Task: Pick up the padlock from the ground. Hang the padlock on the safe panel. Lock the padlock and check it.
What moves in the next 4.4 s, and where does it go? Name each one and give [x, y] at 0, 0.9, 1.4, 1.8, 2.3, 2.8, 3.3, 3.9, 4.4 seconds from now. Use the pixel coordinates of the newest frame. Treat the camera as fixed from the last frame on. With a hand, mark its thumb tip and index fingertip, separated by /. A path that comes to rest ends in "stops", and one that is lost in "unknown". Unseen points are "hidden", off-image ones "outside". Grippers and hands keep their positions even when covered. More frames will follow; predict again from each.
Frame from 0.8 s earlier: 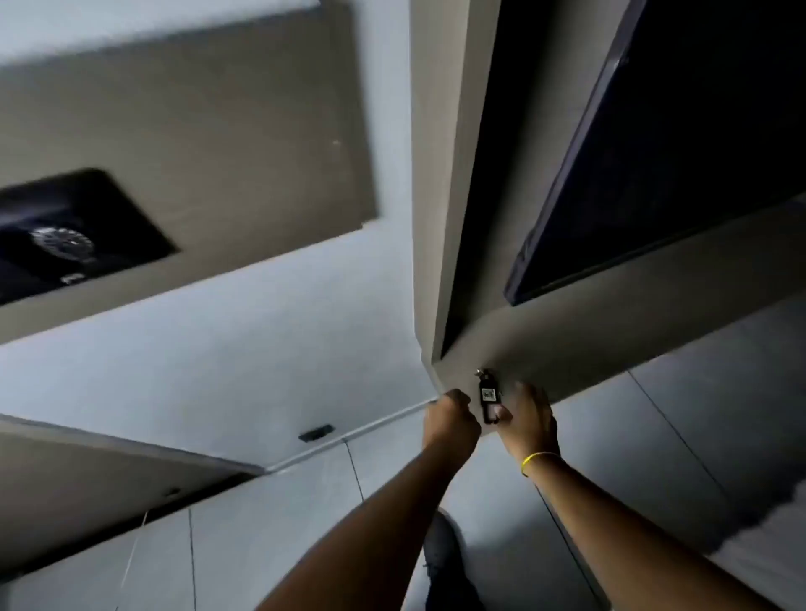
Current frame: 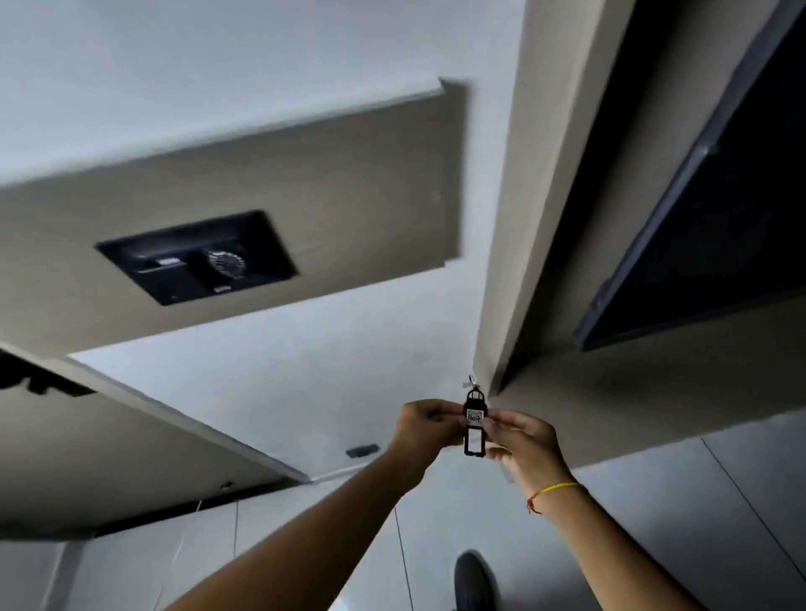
black padlock-like key fob with white label and keyring: [475, 421] [1, 105] [42, 114] [41, 117] [22, 114] [57, 196] [69, 228] [79, 217] [97, 229]
left hand: [466, 429]/[465, 424] outside outside/[20, 111] outside/[20, 116] outside/[6, 113] [34, 212]/[55, 201] [45, 239]/[61, 226] [39, 216]/[70, 226] [70, 223]/[81, 246]
right hand: [485, 426]/[483, 419] [13, 99]/[27, 86] [62, 107]/[77, 93] [61, 113]/[80, 98] [56, 111]/[45, 92] [82, 201]/[65, 173] [112, 234]/[77, 212] [116, 220]/[106, 197] [108, 219]/[116, 223]

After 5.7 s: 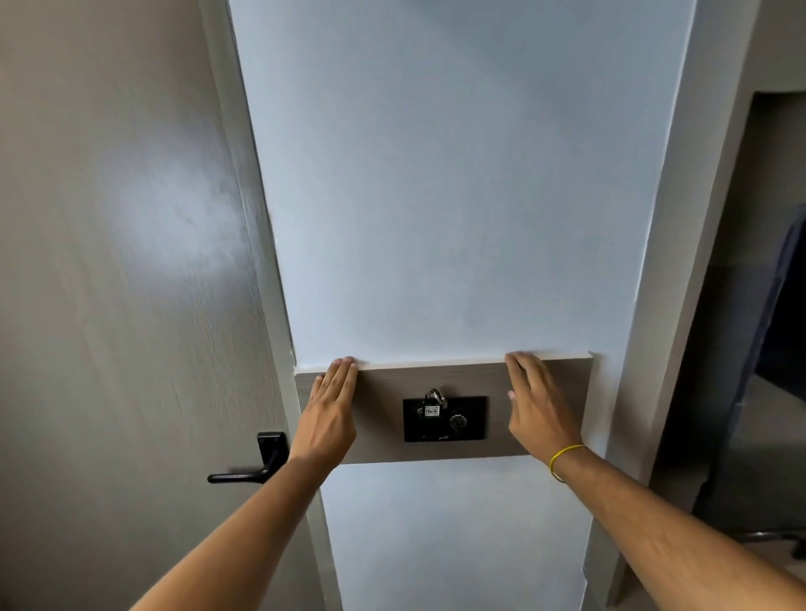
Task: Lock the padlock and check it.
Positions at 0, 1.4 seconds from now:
right hand: [521, 397]/[516, 360] [522, 421]/[514, 363]

